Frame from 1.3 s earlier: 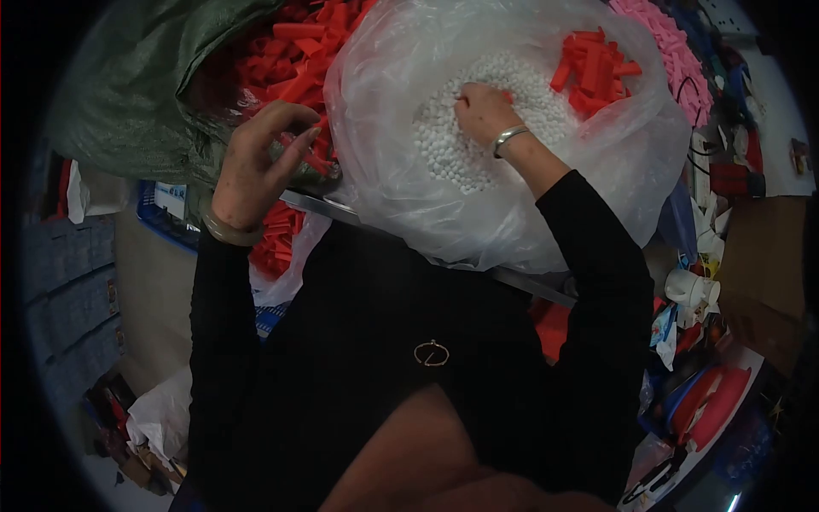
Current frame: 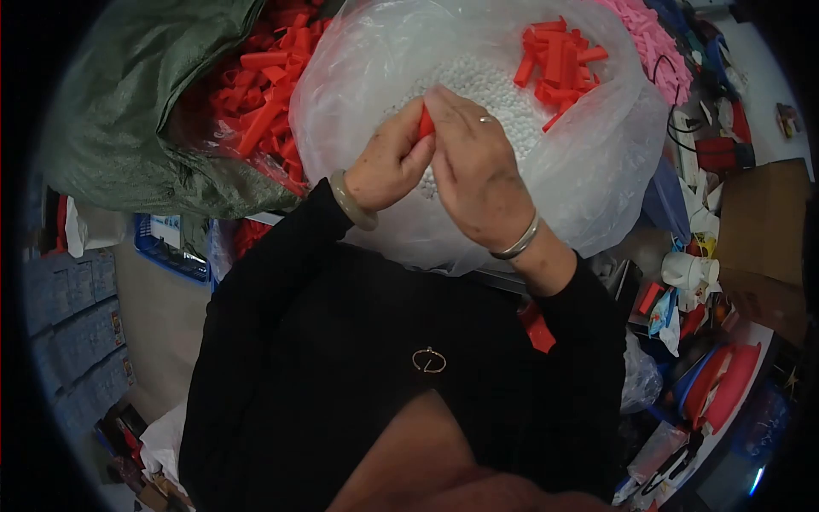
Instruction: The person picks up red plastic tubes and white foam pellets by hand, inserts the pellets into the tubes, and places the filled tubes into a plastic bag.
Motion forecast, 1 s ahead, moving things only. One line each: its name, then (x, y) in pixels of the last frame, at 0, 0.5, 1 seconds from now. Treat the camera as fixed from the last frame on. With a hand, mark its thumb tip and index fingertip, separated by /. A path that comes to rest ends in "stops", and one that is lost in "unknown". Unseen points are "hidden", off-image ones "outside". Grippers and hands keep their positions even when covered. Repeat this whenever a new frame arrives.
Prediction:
red plastic tube: (425, 123) (268, 171) hidden
left hand: (437, 139)/(441, 121) (282, 191)/(276, 166) (234, 201)/(228, 183)
right hand: (446, 142)/(433, 96) (499, 69)/(494, 41) (525, 34)/(531, 29)

